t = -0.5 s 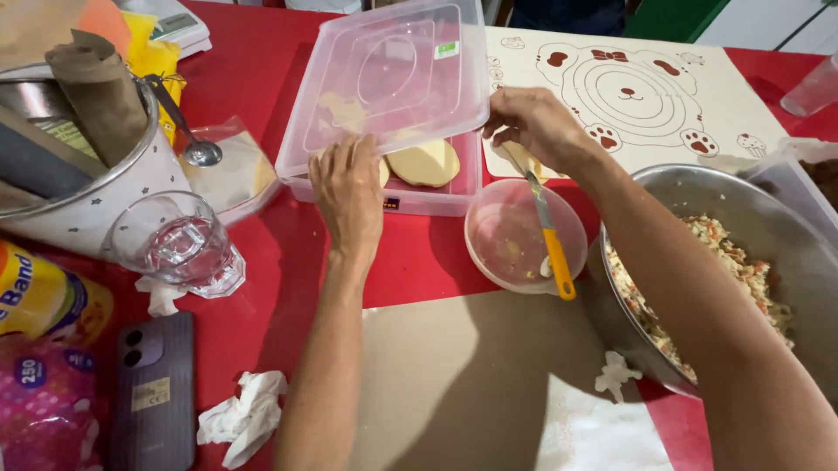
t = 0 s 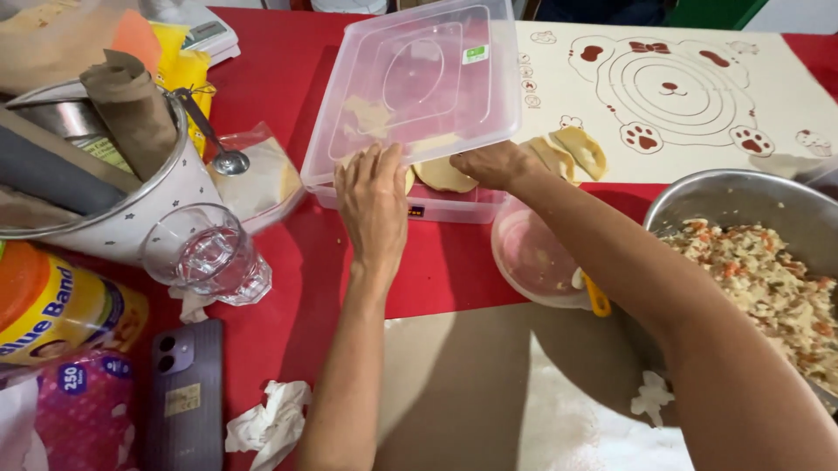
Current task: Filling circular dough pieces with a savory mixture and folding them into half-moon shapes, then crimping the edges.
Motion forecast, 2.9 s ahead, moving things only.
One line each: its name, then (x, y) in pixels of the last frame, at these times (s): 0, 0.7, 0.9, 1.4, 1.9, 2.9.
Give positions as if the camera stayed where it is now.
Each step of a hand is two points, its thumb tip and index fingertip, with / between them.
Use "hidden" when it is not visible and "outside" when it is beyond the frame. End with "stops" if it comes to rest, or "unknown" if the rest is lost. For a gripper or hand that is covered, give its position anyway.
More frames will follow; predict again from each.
translucent plastic container lid: (412, 81) (414, 85) (414, 85) (414, 87) (415, 87) (415, 100)
left hand: (402, 165)/(401, 147) (401, 165)/(399, 146) (402, 165)/(399, 147) (404, 166)/(401, 147) (404, 171)/(399, 147) (401, 182)/(404, 157)
right hand: (476, 168)/(455, 157) (476, 171)/(474, 164) (463, 152)/(465, 147) (465, 167)/(471, 157) (467, 138)/(458, 124) (571, 170)/(571, 182)

